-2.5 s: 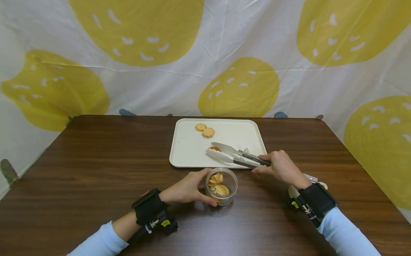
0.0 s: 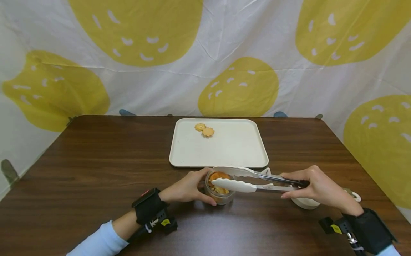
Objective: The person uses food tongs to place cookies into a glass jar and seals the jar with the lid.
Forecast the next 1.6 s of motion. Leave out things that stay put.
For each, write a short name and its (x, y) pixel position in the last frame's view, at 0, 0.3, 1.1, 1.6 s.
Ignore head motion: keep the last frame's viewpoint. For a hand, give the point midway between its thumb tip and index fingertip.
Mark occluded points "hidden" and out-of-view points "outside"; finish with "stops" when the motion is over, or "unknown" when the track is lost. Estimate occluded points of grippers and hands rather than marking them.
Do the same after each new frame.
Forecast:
metal tongs with white tips: (265, 182) (265, 182) (265, 183) (260, 174)
dark orange round cookie: (220, 176) (220, 176) (221, 190) (221, 190)

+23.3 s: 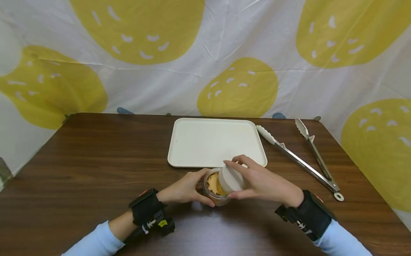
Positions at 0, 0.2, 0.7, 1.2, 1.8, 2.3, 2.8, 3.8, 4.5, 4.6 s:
white round jar lid: (232, 181) (226, 182) (218, 181) stops
right hand: (222, 174) (218, 176) (207, 179) (206, 179) (203, 181) (203, 177) (203, 175) (204, 176) (206, 179) (206, 180)

